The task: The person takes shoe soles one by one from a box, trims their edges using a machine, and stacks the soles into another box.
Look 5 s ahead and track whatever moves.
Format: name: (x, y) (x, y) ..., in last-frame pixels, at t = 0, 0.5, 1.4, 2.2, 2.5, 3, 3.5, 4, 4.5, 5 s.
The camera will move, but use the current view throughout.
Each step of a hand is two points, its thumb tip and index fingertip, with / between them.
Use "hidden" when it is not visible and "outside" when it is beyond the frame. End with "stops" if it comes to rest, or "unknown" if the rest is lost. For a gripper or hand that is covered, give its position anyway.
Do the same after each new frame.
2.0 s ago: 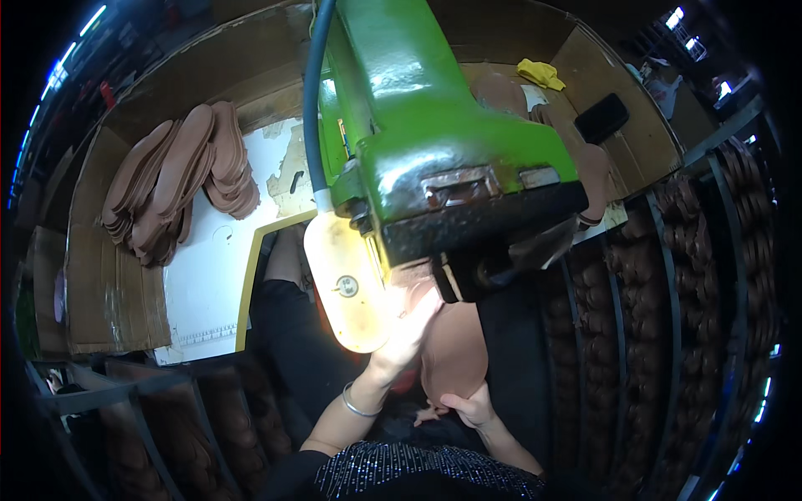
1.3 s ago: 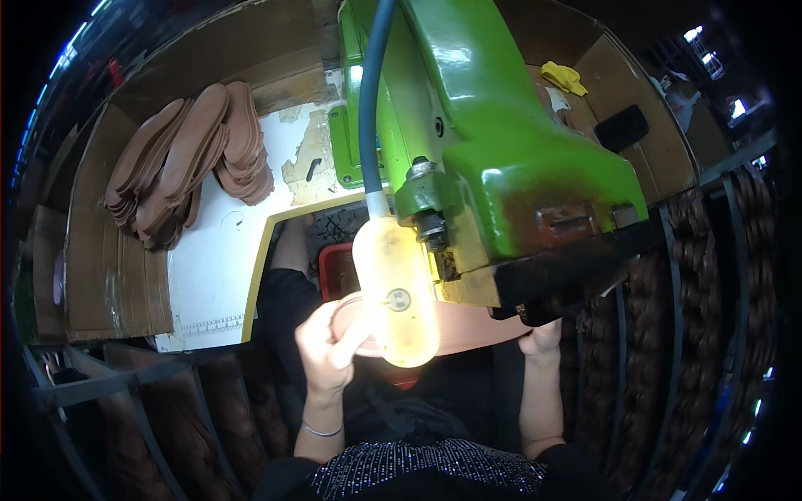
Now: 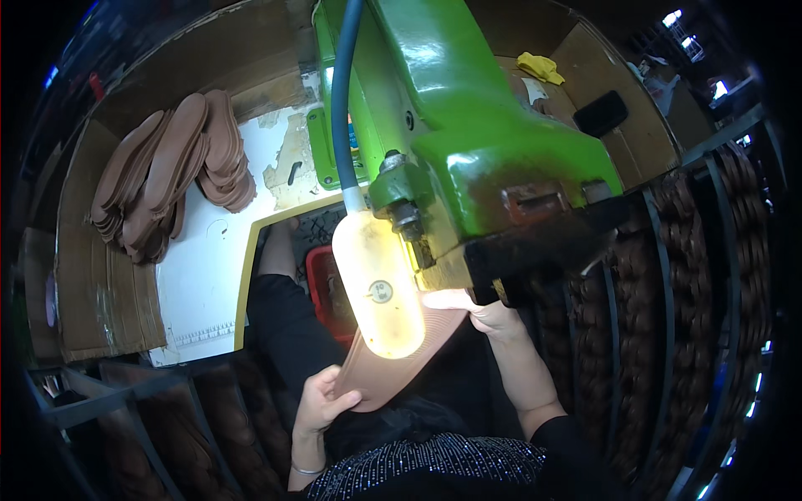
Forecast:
stack of brown shoe soles: (399, 351) (436, 335) (439, 325) (442, 336) (465, 344) (440, 310) (363, 347) (426, 346) (428, 324) (401, 322)
left hand: (358, 394)/(357, 376) (407, 310)/(406, 289) (424, 304)/(413, 307) (412, 305)/(402, 286) (409, 313)/(398, 290) (373, 315)/(364, 293) (299, 365)/(287, 356) (442, 398)/(435, 388) (392, 362)/(370, 343) (425, 330)/(403, 302)
right hand: (430, 300)/(434, 272) (446, 398)/(444, 375) (448, 369)/(444, 350) (457, 396)/(453, 372) (538, 356)/(536, 340) (527, 242)/(520, 230) (438, 293)/(443, 263) (407, 299)/(428, 289) (489, 287)/(490, 262) (453, 306)/(461, 287)

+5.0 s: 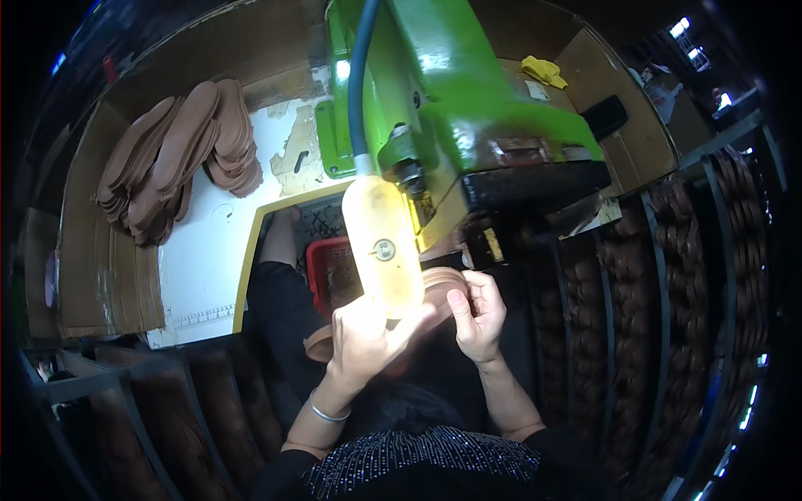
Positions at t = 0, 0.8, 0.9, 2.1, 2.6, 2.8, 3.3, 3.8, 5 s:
stack of brown shoe soles: (399, 311) (387, 331) (389, 333) (413, 328) (415, 332) (405, 327) (355, 285) (355, 285) hidden
stack of brown shoe soles: (233, 124) (233, 124) (233, 124) (233, 124) (233, 124) (233, 124) (235, 118) (261, 279) (453, 330)
left hand: (422, 314)/(401, 286) (331, 298)/(322, 271) (326, 295)/(320, 270) (383, 305)/(380, 290) (380, 312)/(371, 309) (357, 310)/(350, 303) (260, 133)/(222, 136) (231, 343)/(216, 318) (431, 297)/(427, 285)
right hand: (451, 293)/(459, 275) (422, 349)/(431, 330) (428, 354)/(435, 340) (439, 342)/(438, 328) (438, 348)/(436, 331) (429, 348)/(427, 329) (411, 318)/(414, 301) (417, 307)/(397, 314) (500, 363)/(507, 339)

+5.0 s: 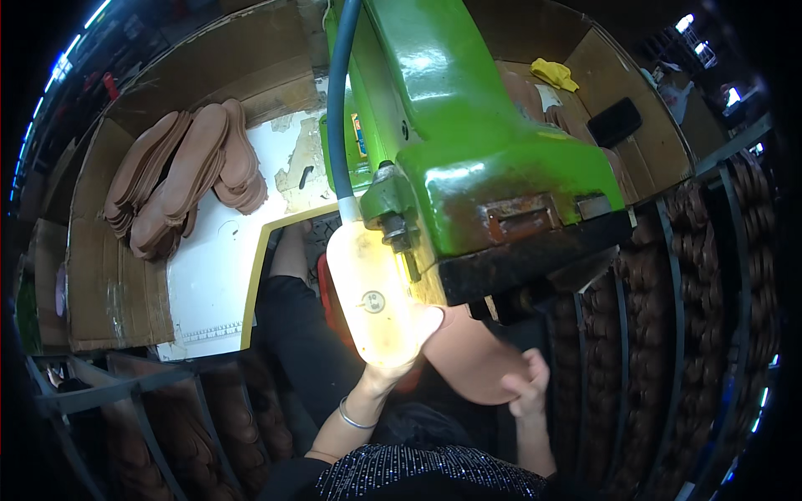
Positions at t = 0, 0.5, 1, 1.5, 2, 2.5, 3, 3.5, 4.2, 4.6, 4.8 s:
stack of brown shoe soles: (461, 351) (439, 323) (370, 349) (412, 333) (424, 328) (359, 361) (439, 354) (477, 353) (376, 351) (426, 361) (456, 354)
left hand: (438, 320)/(434, 307) (399, 328)/(394, 309) (312, 364)/(311, 347) (369, 357)/(363, 341) (370, 326)/(369, 313) (299, 379)/(297, 369) (431, 306)/(428, 285) (426, 335)/(417, 305) (310, 354)/(307, 346) (427, 403)/(421, 386) (452, 399)/(446, 380)
right hand: (509, 381)/(517, 357) (551, 244)/(537, 224) (492, 294)/(473, 269) (496, 274)/(499, 255) (530, 264)/(527, 246) (448, 309)/(448, 289) (445, 347)/(461, 306) (544, 368)/(543, 350) (464, 325)/(467, 287) (425, 307)/(435, 279) (438, 316)/(453, 281)

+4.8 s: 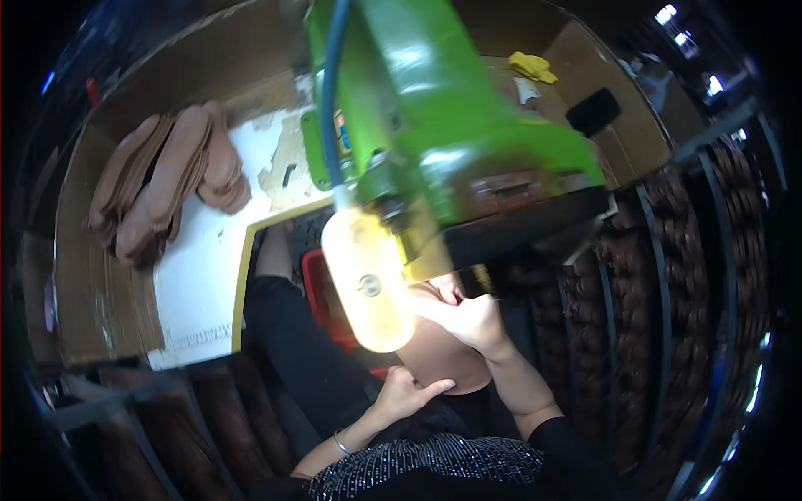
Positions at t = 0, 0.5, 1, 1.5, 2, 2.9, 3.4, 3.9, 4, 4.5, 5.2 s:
stack of brown shoe soles: (439, 344) (600, 161) (575, 155) stops
stack of brown shoe soles: (177, 163) (177, 163) (172, 181) (297, 361) (431, 344) (425, 317) (368, 343) (402, 354) (414, 340) (419, 318) (357, 355)
left hand: (440, 389)/(433, 371) (165, 202)/(137, 197) (191, 229)/(153, 213) (279, 353)/(257, 328) (434, 318)/(430, 298) (382, 321)/(375, 297) (305, 358)/(305, 343) (408, 331)/(398, 297) (417, 305)/(412, 277) (373, 333)/(365, 322) (319, 360)/(300, 356)
right hand: (418, 308)/(429, 274) (590, 217)/(602, 198) (549, 189)/(561, 181) (388, 336)/(378, 289) (432, 398)/(424, 371) (528, 242)/(526, 211) (450, 265)/(445, 230) (402, 297)/(408, 267) (417, 301)/(423, 271) (479, 271)/(486, 243) (434, 295)/(438, 270)

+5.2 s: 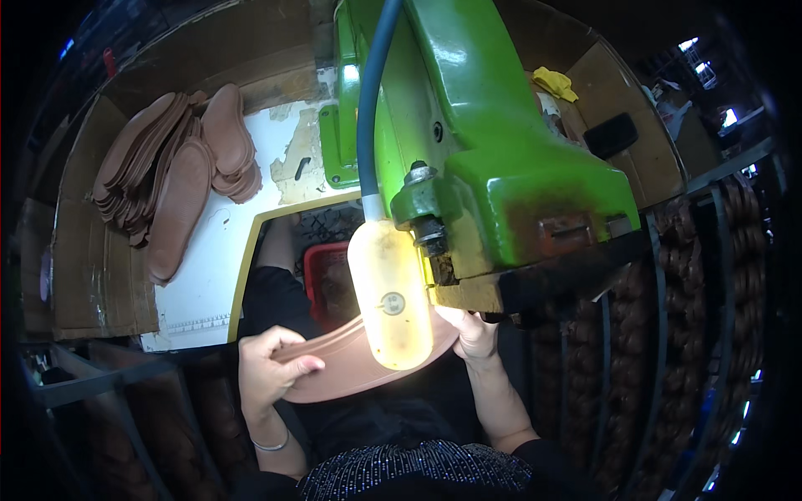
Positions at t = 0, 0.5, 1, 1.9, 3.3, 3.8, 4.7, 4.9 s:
stack of brown shoe soles: (363, 357) (421, 330) (399, 325) (409, 357) (376, 340) (447, 327) (383, 360) (406, 355)
left hand: (323, 358)/(303, 351) (378, 313)/(357, 292) (387, 319)/(372, 297) (414, 318)/(409, 309) (303, 345)/(285, 345) (421, 312)/(421, 298) (305, 360)/(296, 367) (371, 392)/(362, 384)
right hand: (447, 304)/(455, 279) (502, 296)/(512, 260) (492, 306)/(507, 265) (423, 315)/(433, 285) (464, 305)/(470, 289) (554, 303)/(550, 296) (426, 304)/(433, 277) (414, 304)/(430, 283)

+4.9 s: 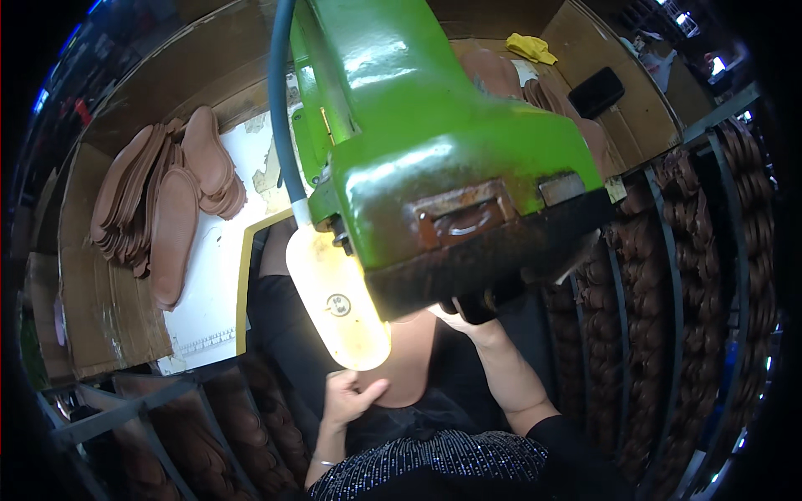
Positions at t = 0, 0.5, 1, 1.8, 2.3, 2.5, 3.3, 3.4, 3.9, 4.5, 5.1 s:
stack of brown shoe soles: (403, 344) (449, 328) (565, 158) (495, 77) (495, 77) (495, 77) hidden hidden hidden hidden hidden
stack of brown shoe soles: (174, 235) (174, 235) (249, 275) (390, 333) (439, 335) (466, 338) (391, 312) (373, 321) (385, 348) (452, 337) (411, 328)
left hand: (383, 383)/(374, 376) (423, 303)/(414, 284) (159, 293)/(135, 286) (331, 345)/(323, 310) (425, 305)/(421, 292) (431, 310)/(421, 291) (346, 328)/(340, 303) (329, 335)/(323, 314) (361, 397)/(356, 379) (417, 306)/(414, 292) (361, 331)/(345, 304)
right hand: (407, 291)/(421, 268) (433, 288)/(461, 260) (606, 225)/(595, 203) (451, 318)/(446, 293) (445, 395)/(446, 363) (511, 371)/(520, 330) (537, 262)/(525, 230) (522, 268)/(503, 240) (427, 296)/(424, 272) (489, 385)/(487, 366) (506, 274)/(506, 240)

